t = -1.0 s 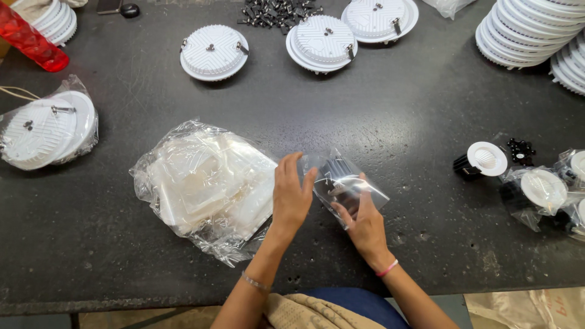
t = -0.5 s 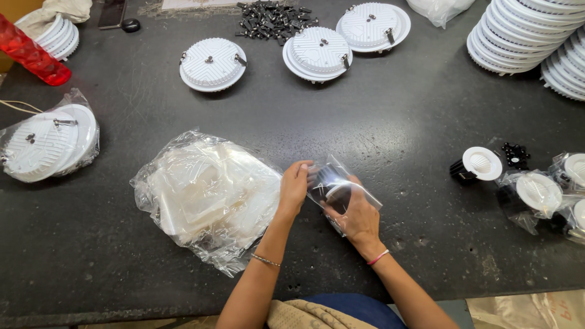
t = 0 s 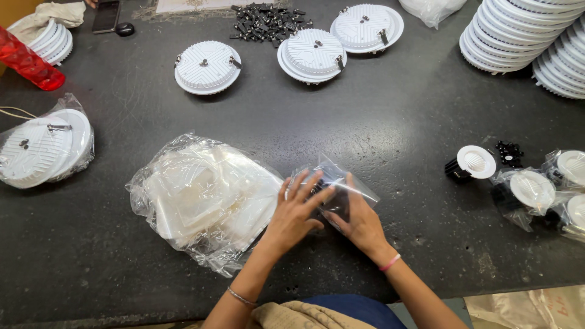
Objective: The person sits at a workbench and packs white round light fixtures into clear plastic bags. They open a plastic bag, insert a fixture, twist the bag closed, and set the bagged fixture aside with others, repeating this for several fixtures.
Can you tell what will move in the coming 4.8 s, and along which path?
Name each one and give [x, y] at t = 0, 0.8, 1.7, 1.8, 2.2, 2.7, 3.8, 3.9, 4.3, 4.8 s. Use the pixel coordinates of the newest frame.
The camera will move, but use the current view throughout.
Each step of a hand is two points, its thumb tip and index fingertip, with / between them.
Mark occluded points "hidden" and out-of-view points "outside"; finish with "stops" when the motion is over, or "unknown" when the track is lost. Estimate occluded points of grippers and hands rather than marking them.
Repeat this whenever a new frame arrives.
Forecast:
small round light fixture in clear plastic bag: [335, 196] [317, 198] [323, 225] [322, 226] [326, 228] [327, 229] [326, 230] [326, 230] [326, 230] [326, 236]
left hand: [320, 227]/[329, 186] [298, 185]/[296, 181] [268, 220]/[291, 208] [288, 228]/[299, 216] [297, 231]/[304, 222] [306, 233]/[307, 230] [301, 231]/[300, 219] [302, 232]/[300, 222] [302, 235]/[307, 237] [305, 266]/[310, 251]
right hand: [330, 213]/[351, 172] [371, 211]/[366, 203] [343, 222]/[341, 212] [343, 224]/[341, 214] [345, 229]/[344, 219] [348, 231]/[344, 221] [348, 225]/[340, 206] [346, 225]/[336, 205] [351, 225]/[335, 218] [351, 227]/[343, 225]

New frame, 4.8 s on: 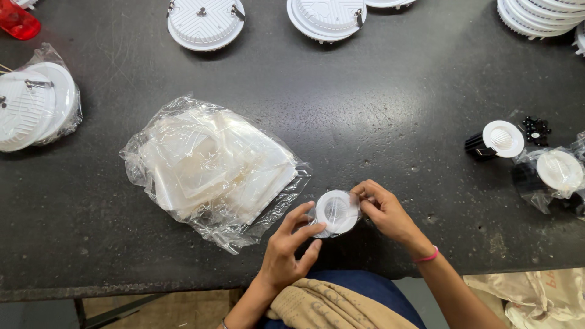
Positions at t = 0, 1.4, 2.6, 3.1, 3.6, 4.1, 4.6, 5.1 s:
small round light fixture in clear plastic bag: [336, 212] [334, 214] [313, 206] [328, 187] [320, 200] [333, 204] [324, 197] [522, 208]
left hand: [314, 243]/[320, 228] [314, 220]/[306, 214] [289, 203]/[277, 197] unknown
right hand: [361, 203]/[353, 201] [365, 208]/[355, 207] [344, 214]/[345, 204] [332, 205]/[334, 199] [339, 209]/[339, 203] [361, 215]/[360, 193] [317, 212]/[321, 171] [500, 212]/[543, 188]

